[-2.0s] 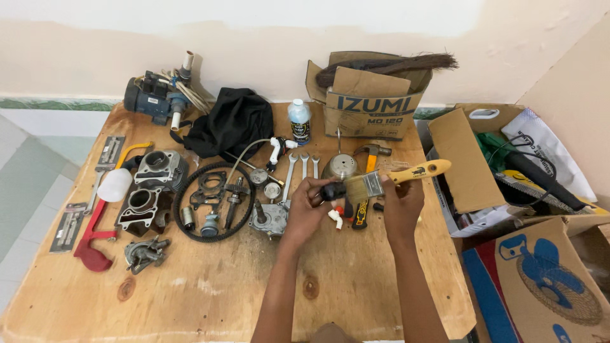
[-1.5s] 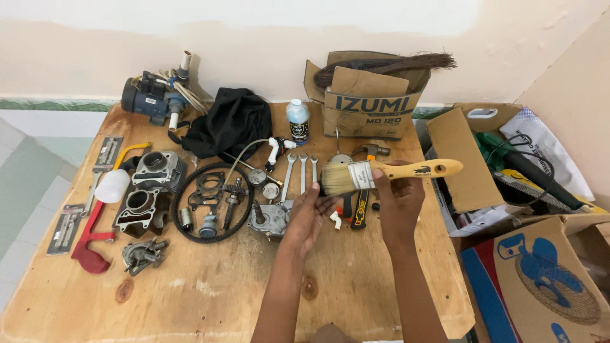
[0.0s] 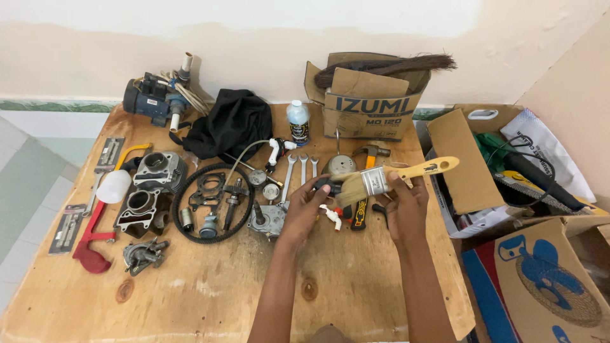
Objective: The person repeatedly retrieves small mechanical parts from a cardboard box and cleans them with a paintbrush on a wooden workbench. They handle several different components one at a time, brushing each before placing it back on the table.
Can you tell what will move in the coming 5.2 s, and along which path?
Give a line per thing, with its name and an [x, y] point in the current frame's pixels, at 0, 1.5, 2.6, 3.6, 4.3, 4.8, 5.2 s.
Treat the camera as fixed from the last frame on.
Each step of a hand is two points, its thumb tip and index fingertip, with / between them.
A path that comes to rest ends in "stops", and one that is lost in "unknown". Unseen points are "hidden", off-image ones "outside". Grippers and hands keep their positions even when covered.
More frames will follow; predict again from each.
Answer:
wooden-handled paintbrush: [393, 178] [352, 185] [282, 199] [110, 197] stops
black cylindrical plug body: [324, 186] [311, 201] [258, 208] [210, 229] [183, 211] [190, 188] [189, 189]
black round plug cap: [335, 188] [316, 198] [262, 204] [211, 221] [192, 205] [198, 181] [198, 185]
left hand: [329, 189]/[330, 177] [321, 205]/[313, 190] [269, 213]/[258, 200] [204, 219]/[216, 224] [188, 220]/[184, 189] [196, 190]/[207, 187] [189, 191]/[203, 186]
right hand: [389, 175]/[395, 165] [362, 188]/[370, 185] [327, 219]/[331, 210] [217, 229]/[220, 223] [195, 208]/[204, 207] [189, 180]/[197, 176] [191, 191]/[197, 170]

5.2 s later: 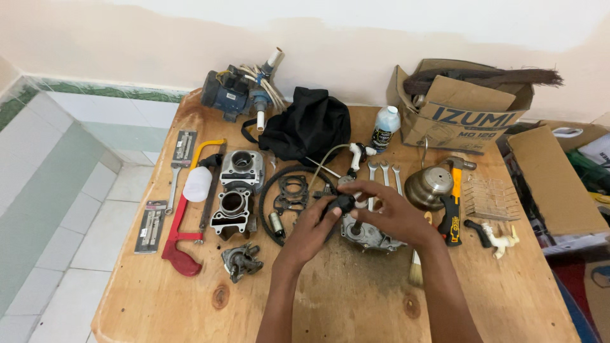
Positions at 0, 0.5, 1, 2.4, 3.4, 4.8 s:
black cylindrical plug body: [336, 206] [327, 202] [320, 202] [344, 208] [344, 203] [350, 201]
black round plug cap: [346, 202] [364, 190] [383, 177] [371, 189] [361, 202] [366, 200]
left hand: [340, 209]/[341, 202] [321, 193]/[334, 199] [308, 196]/[326, 195] [343, 223]/[338, 199] [349, 216]/[348, 192] [354, 211]/[352, 186]
right hand: [348, 211]/[344, 187] [363, 205]/[359, 181] [393, 184]/[383, 165] [382, 196]/[368, 175] [364, 217]/[361, 190] [367, 211]/[364, 193]

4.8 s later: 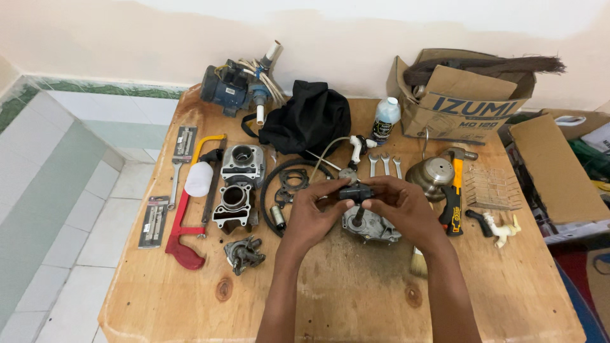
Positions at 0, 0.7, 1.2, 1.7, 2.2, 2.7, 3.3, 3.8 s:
black cylindrical plug body: [349, 193] [353, 183] [357, 176] [353, 160] [340, 179] [309, 207] [214, 233] [198, 242]
black round plug cap: [364, 192] [369, 182] [371, 176] [366, 161] [350, 182] [318, 208] [216, 230] [201, 241]
left hand: [352, 204]/[350, 179] [360, 194]/[353, 168] [363, 186]/[357, 160] [356, 169]/[352, 147] [339, 188]/[337, 171] [315, 212]/[313, 201] [223, 239]/[213, 225] [209, 247]/[194, 240]
right hand: [365, 204]/[363, 186] [372, 187]/[370, 185] [374, 173]/[371, 179] [367, 152]/[366, 173] [349, 175]/[353, 196] [319, 205]/[329, 212] [234, 242]/[245, 229] [270, 234]/[276, 227]

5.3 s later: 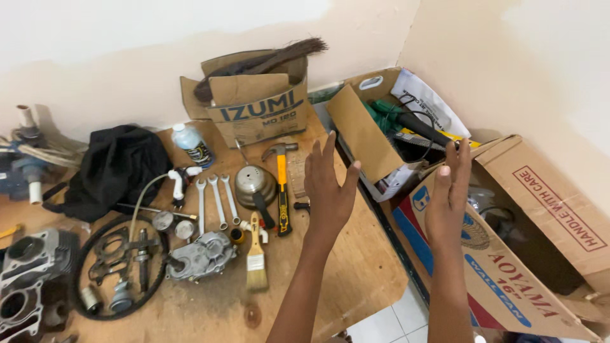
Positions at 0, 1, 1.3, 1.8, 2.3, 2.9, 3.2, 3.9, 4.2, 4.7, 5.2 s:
large cardboard wall fan box: [505, 243] [516, 223] [508, 219] [507, 217] [502, 221] [501, 228] [501, 224] [502, 222] [504, 223] [503, 220] [505, 225]
left hand: [359, 165]/[332, 136] [462, 212]/[449, 206] [470, 234]/[442, 217] [479, 231]/[448, 218] [473, 231]/[445, 218] [465, 221]/[447, 223] [468, 219]/[453, 220] [471, 218]/[459, 211] stops
right hand: [445, 168]/[467, 141] [531, 203]/[530, 198] [537, 205]/[533, 194] [477, 242]/[487, 235] [451, 243]/[458, 224] [470, 244]/[477, 243] [461, 252]/[461, 244] [461, 250]/[463, 244] [466, 246]/[473, 244] [478, 250]/[487, 251] [477, 247]/[479, 246]

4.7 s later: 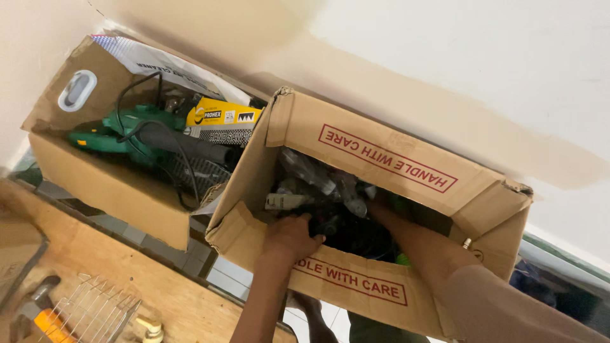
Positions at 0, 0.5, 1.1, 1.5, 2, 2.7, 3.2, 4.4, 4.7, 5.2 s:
large cardboard wall fan box: [362, 212] [367, 215] [363, 207] [376, 216] [375, 207] [369, 205] [357, 199] [334, 203] [335, 198] [344, 199]
left hand: [323, 239]/[308, 220] [325, 241]/[310, 223] [324, 242]/[311, 224] [294, 228]/[290, 217] [287, 233]/[286, 233] [247, 255]/[244, 251] [247, 247]/[247, 241] [258, 234]/[227, 180] [263, 236]/[232, 182] [256, 233]/[228, 185]
right hand: [369, 194]/[378, 184] [365, 196]/[368, 186] [366, 203]/[364, 188] [309, 194]/[309, 171] [370, 206]/[368, 201] [268, 209]/[264, 204] [262, 189]/[262, 180] [270, 202]/[250, 164] [270, 209]/[247, 164] [276, 189]/[255, 163]

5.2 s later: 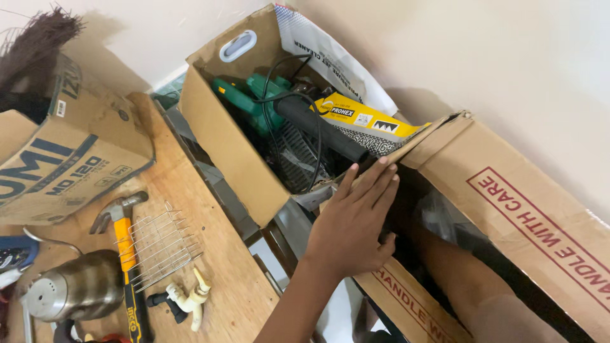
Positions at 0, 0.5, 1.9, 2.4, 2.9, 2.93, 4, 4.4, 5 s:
large cardboard wall fan box: [477, 252] [503, 279] [363, 270] stops
left hand: [391, 239]/[390, 177] [392, 260]/[396, 203] outside/[296, 322] outside outside outside outside outside outside
right hand: [407, 205]/[388, 169] [401, 209]/[396, 205] outside outside outside outside outside unknown

